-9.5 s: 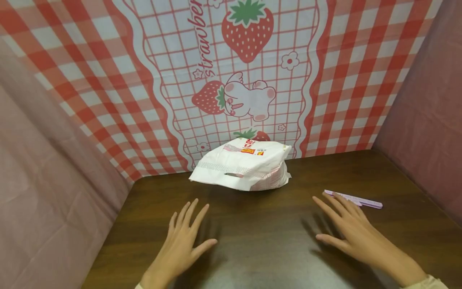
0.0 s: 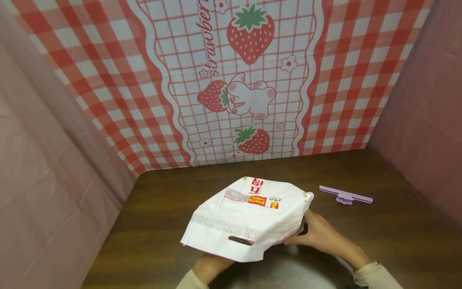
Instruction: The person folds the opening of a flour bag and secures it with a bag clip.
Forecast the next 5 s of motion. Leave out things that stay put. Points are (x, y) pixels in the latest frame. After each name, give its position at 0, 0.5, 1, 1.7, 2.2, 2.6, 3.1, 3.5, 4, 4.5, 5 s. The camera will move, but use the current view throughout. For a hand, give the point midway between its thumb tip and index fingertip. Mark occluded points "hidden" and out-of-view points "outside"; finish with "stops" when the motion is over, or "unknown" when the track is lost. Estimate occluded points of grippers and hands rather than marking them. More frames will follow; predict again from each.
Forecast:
white flour bag with red print: (249, 217) (249, 218) (249, 218) (251, 216) (248, 217) (247, 214) (246, 211) (247, 208) (247, 206) stops
right hand: (293, 221) (303, 215) (311, 205) (278, 224) (283, 235) (279, 235) (272, 225) (276, 227) (276, 215) (283, 208) (285, 200)

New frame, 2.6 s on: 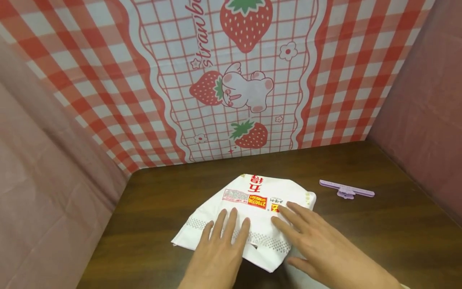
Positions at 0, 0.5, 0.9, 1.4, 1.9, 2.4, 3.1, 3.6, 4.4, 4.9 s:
white flour bag with red print: (248, 217) (247, 215) (248, 212) (248, 211) (250, 210) (251, 209) (250, 209) (252, 209) (254, 208) (256, 200)
left hand: (245, 233) (243, 231) (223, 235) (212, 230) (204, 226) (203, 219) (197, 215) (193, 208) (198, 197) (200, 181)
right hand: (283, 239) (276, 231) (281, 235) (280, 221) (288, 213) (290, 204) (291, 198) (294, 196) (297, 187) (307, 178)

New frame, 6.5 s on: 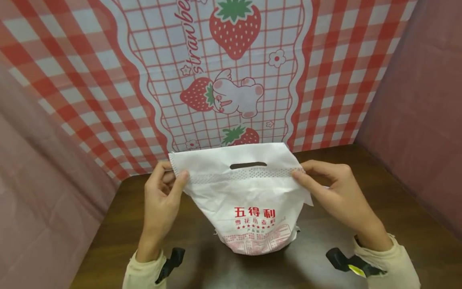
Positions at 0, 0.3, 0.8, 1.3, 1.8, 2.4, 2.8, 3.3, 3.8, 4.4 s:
white flour bag with red print: (247, 197) (247, 197) (248, 197) (249, 197) (249, 197) (253, 198) (258, 199) (253, 200) (256, 205) (249, 206)
left hand: (190, 172) (190, 171) (190, 172) (190, 171) (194, 168) (230, 187) (254, 184) (272, 159) (265, 168) (259, 170)

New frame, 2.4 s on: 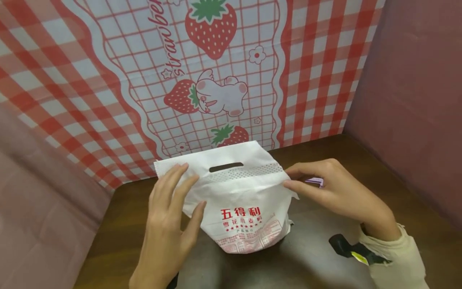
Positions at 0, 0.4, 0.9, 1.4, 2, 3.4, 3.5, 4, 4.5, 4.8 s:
white flour bag with red print: (232, 197) (237, 198) (234, 199) (237, 204) (229, 205) (233, 211) stops
left hand: (206, 188) (229, 184) (249, 157) (242, 166) (236, 169) (235, 193) (237, 194) (234, 193) (230, 180) (231, 186)
right hand: (288, 185) (290, 185) (287, 185) (281, 188) (273, 186) (279, 185) (281, 187) (289, 191) (290, 194) (287, 199)

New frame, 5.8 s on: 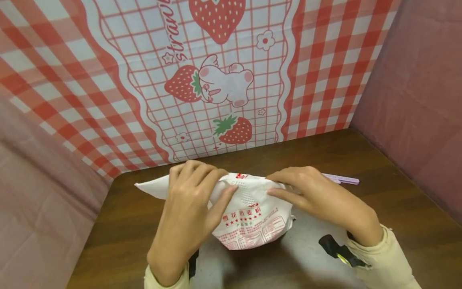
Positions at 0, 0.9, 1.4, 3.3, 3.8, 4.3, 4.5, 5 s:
right hand: (271, 188) (283, 192) (253, 184) (250, 189) (255, 190) (259, 191) (260, 193) (268, 194)

